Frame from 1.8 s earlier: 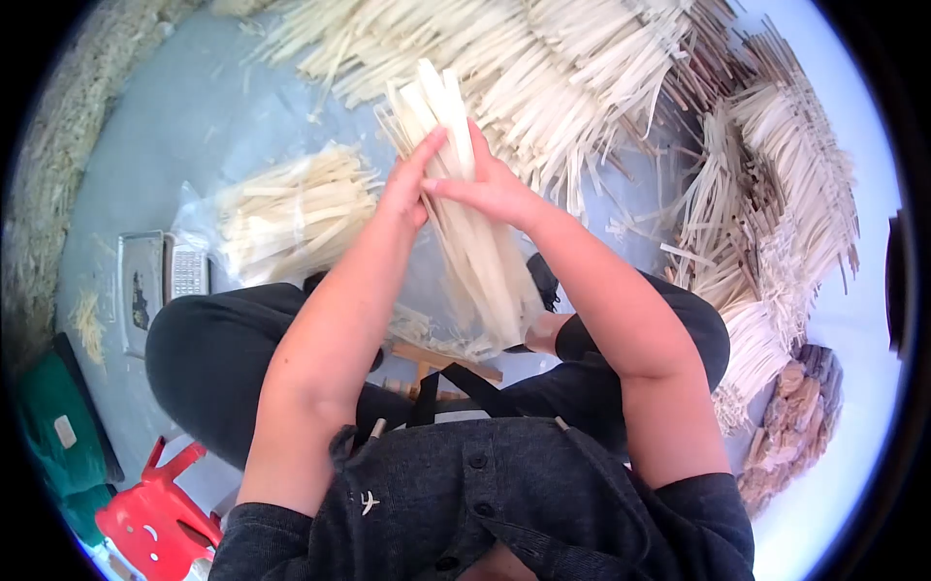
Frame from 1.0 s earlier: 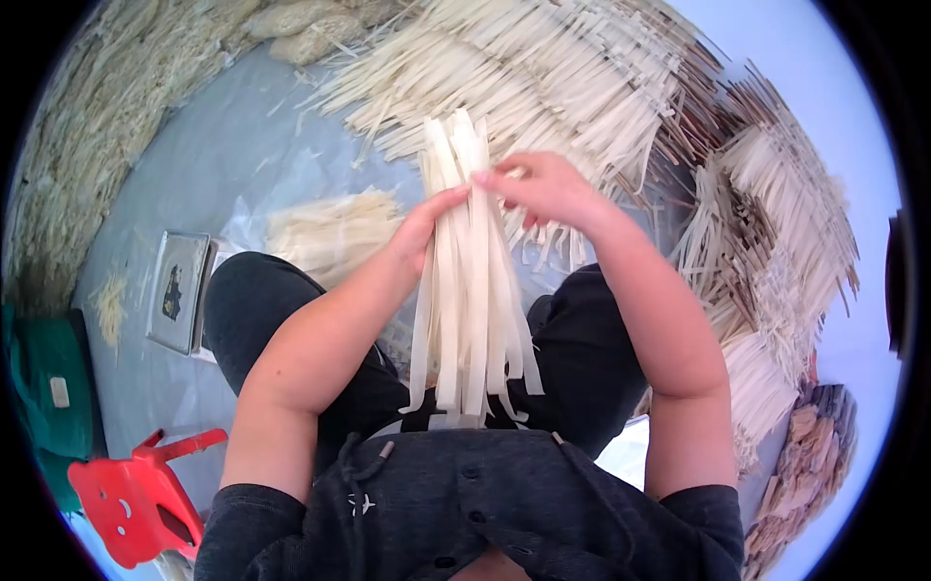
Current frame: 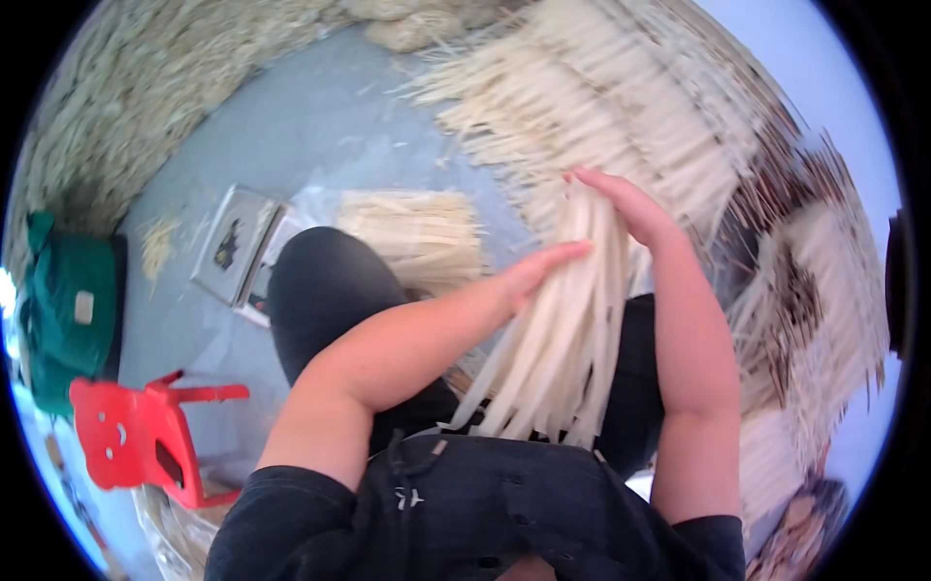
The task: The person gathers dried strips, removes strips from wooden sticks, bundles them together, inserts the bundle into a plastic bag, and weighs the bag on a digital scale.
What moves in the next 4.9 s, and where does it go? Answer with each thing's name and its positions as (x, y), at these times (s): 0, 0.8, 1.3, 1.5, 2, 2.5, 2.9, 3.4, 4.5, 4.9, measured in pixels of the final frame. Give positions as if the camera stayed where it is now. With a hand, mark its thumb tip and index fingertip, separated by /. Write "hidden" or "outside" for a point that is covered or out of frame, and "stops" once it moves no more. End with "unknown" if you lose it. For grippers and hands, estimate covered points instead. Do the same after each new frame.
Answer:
bundle of pale dried strips: (570, 312) (514, 305) (516, 291) (517, 288) (514, 276) (506, 239) (501, 232) (530, 248) (490, 279) (541, 288)
left hand: (582, 242)/(598, 254) (516, 227)/(542, 239) (516, 223)/(538, 233) (516, 223)/(540, 232) (511, 208)/(533, 218) (492, 169)/(507, 174) (479, 156)/(499, 169) (505, 152)/(526, 171) (431, 233)/(451, 230) (512, 227)/(509, 206)
right hand: (582, 174)/(569, 169) (492, 158)/(484, 174) (507, 130)/(508, 144) (514, 131)/(502, 153) (547, 124)/(540, 153) (505, 177)/(511, 187) (477, 260)/(501, 190) (515, 275)/(528, 200) (494, 315)/(475, 244) (531, 327)/(512, 259)

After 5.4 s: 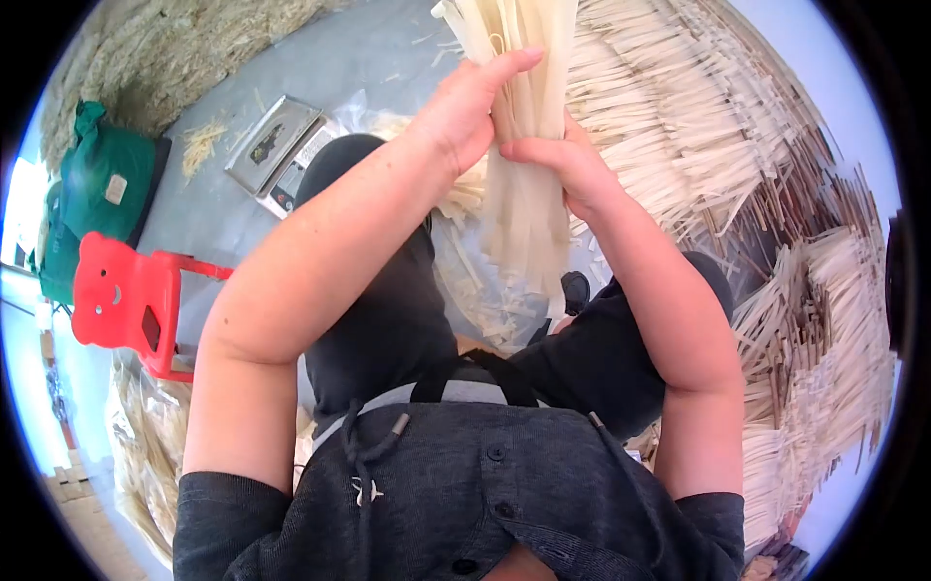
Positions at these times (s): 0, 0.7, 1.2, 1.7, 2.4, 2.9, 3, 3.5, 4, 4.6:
bundle of pale dried strips: (528, 128) (529, 91) (486, 128) (482, 134) (476, 137) (446, 149) hidden hidden hidden hidden
clear plastic bag of dried strips: (393, 134) (393, 134) (393, 134) (418, 132) (420, 111) (417, 130) stops
thin bent strip scrap: hidden hidden hidden hidden (421, 114) (421, 114) (421, 114) (439, 87) hidden hidden
left hand: (535, 51)/(537, 53) (522, 66)/(528, 76) (452, 146)/(477, 138) (426, 137)/(427, 141) (437, 125)/(437, 121) (424, 148)/(425, 144) (424, 148)/(424, 143) (423, 149)/(424, 145) (426, 144)/(427, 142) (433, 136)/(432, 135)
right hand: (510, 147)/(507, 106) (519, 93)/(516, 87) (479, 129)/(476, 126) (482, 145)/(481, 125) (483, 141)/(468, 123) (442, 155)/(437, 136) (435, 136)/(434, 126) (457, 98)/(457, 101) (466, 126)/(463, 127) (449, 140)/(446, 140)

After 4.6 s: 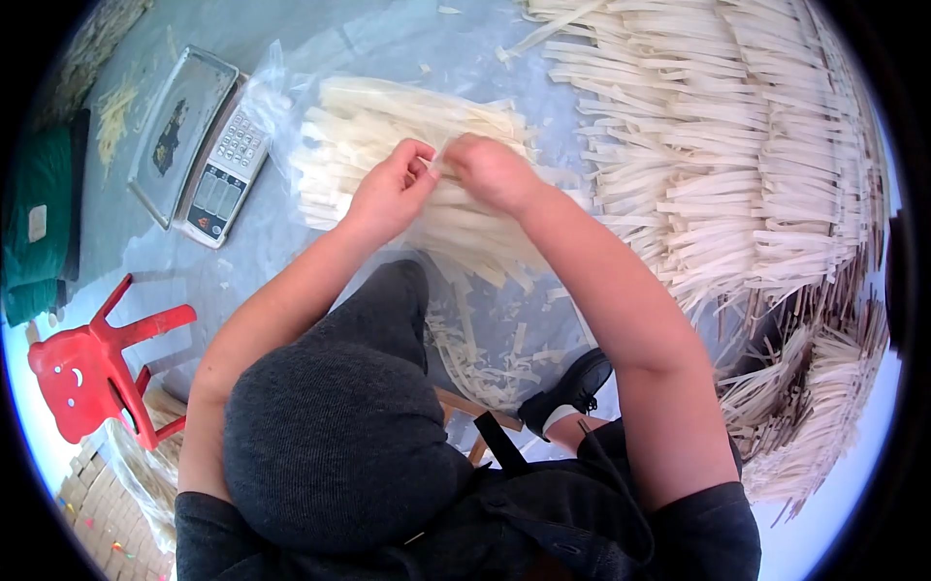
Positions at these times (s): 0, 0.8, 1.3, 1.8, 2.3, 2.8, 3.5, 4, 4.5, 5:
clear plastic bag of dried strips: (404, 160) (403, 167) (401, 169) (401, 175) (411, 179) (417, 190) (417, 190) (406, 184) stops
few loose dried strips: hidden hidden hidden (464, 326) (464, 326) (464, 326) (472, 355) (603, 315) (559, 203) (481, 253)
left hand: (434, 173)/(431, 163) (275, 141)/(300, 161) (260, 151)/(277, 154) (265, 170)/(267, 183) (335, 168)/(303, 130) (443, 232)/(454, 194) (446, 230)/(453, 199) (428, 191)/(424, 157) (417, 181)/(425, 162) (419, 199)/(423, 166)
right hand: (463, 166)/(456, 157) (548, 162)/(527, 163) (552, 154)/(552, 145) (563, 203)/(570, 192) (496, 286)/(502, 286) (567, 309)/(574, 302) (473, 369)/(480, 360) (597, 302)/(596, 304) (559, 181)/(556, 185) (457, 239)/(455, 244)

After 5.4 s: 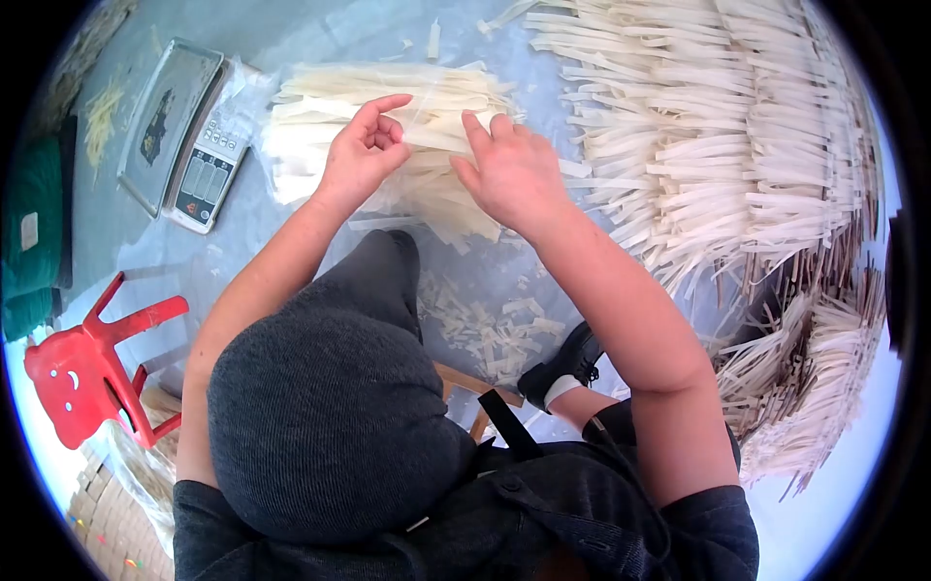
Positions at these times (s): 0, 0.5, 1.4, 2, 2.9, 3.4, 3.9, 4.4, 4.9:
long wooden stick: hidden hidden hidden hidden (749, 171) (724, 142) (714, 179) (702, 202) (661, 257)
row of long folded dried strips: hidden hidden hidden (651, 142) (651, 142) (650, 122) (641, 128) (642, 172) (598, 219)
left hand: (405, 148)/(410, 104) (405, 149)/(407, 106) (386, 143)/(371, 101) (527, 145)/(536, 94) (671, 255)/(665, 239) (663, 235)/(656, 223) (657, 212)/(659, 196) (685, 129)/(739, 88) (631, 155)/(664, 144)
right hand: (468, 155)/(475, 119) (468, 149)/(474, 114) (486, 146)/(500, 146) (730, 334)/(730, 316) (747, 275)/(756, 271) (730, 248)/(724, 253) (708, 311)/(705, 323) (692, 394)/(691, 395) (682, 407)/(697, 401)

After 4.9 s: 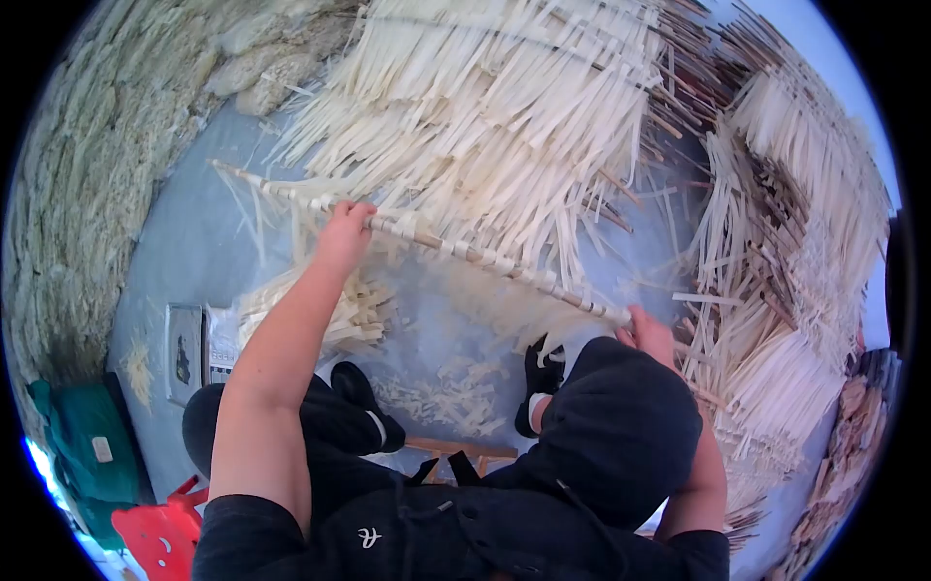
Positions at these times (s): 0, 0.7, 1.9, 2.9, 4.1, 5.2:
long wooden stick: (465, 253) (483, 228) (492, 234) (501, 269) (546, 267) (568, 280)
row of long folded dried strips: (444, 269) (450, 248) (457, 259) (424, 263) (421, 241) (422, 239)
left hand: (360, 227)/(369, 205) (416, 219)/(412, 176) (446, 225)/(425, 214) (493, 278)/(497, 262) (521, 259)/(527, 249) (509, 257)/(526, 246)
right hand: (622, 331)/(632, 314) (609, 282)/(614, 250) (586, 278)/(586, 251) (565, 316)/(572, 311) (629, 322)/(635, 315) (629, 319)/(634, 311)

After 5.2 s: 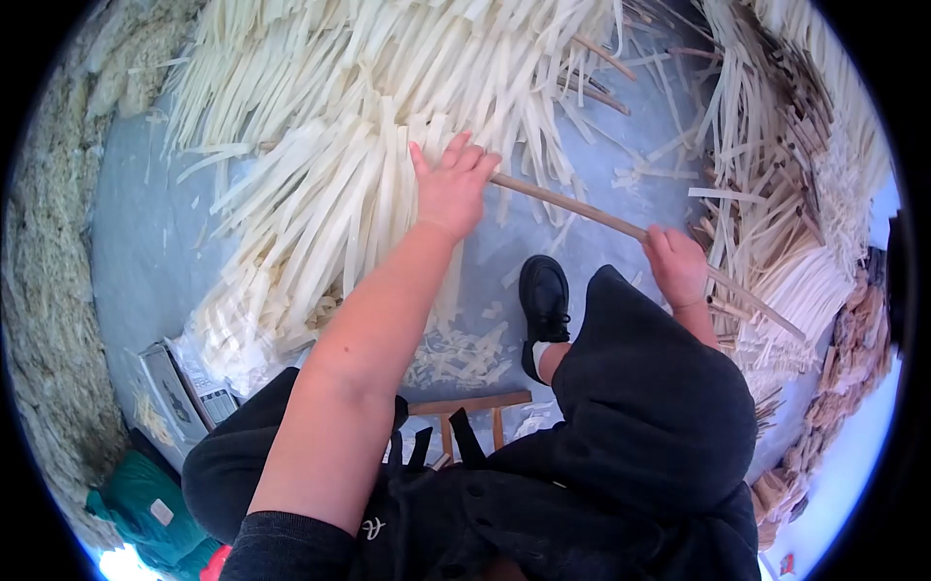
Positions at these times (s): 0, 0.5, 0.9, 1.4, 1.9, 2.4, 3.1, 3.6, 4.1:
long wooden stick: (560, 200) (557, 240) (593, 219) (630, 233) (662, 260) (788, 328) (781, 474) (697, 461) hidden
row of long folded dried strips: (342, 196) (336, 203) (330, 199) (329, 208) (315, 236) stops
left hand: (470, 184)/(492, 164) (448, 199)/(470, 173) (451, 177)/(473, 149) (437, 193)/(447, 186) (450, 204)/(454, 177) (573, 285)/(540, 266) (723, 552)/(741, 540) (733, 561)/(756, 541) (190, 309)/(190, 279)
right hand: (648, 246)/(655, 238) (551, 258)/(553, 244) (612, 237)/(633, 240) (657, 248)/(658, 240) (697, 286)/(698, 268) (816, 334)/(832, 323) (739, 458)/(736, 455) (627, 457)/(625, 456) (659, 378)/(650, 393)

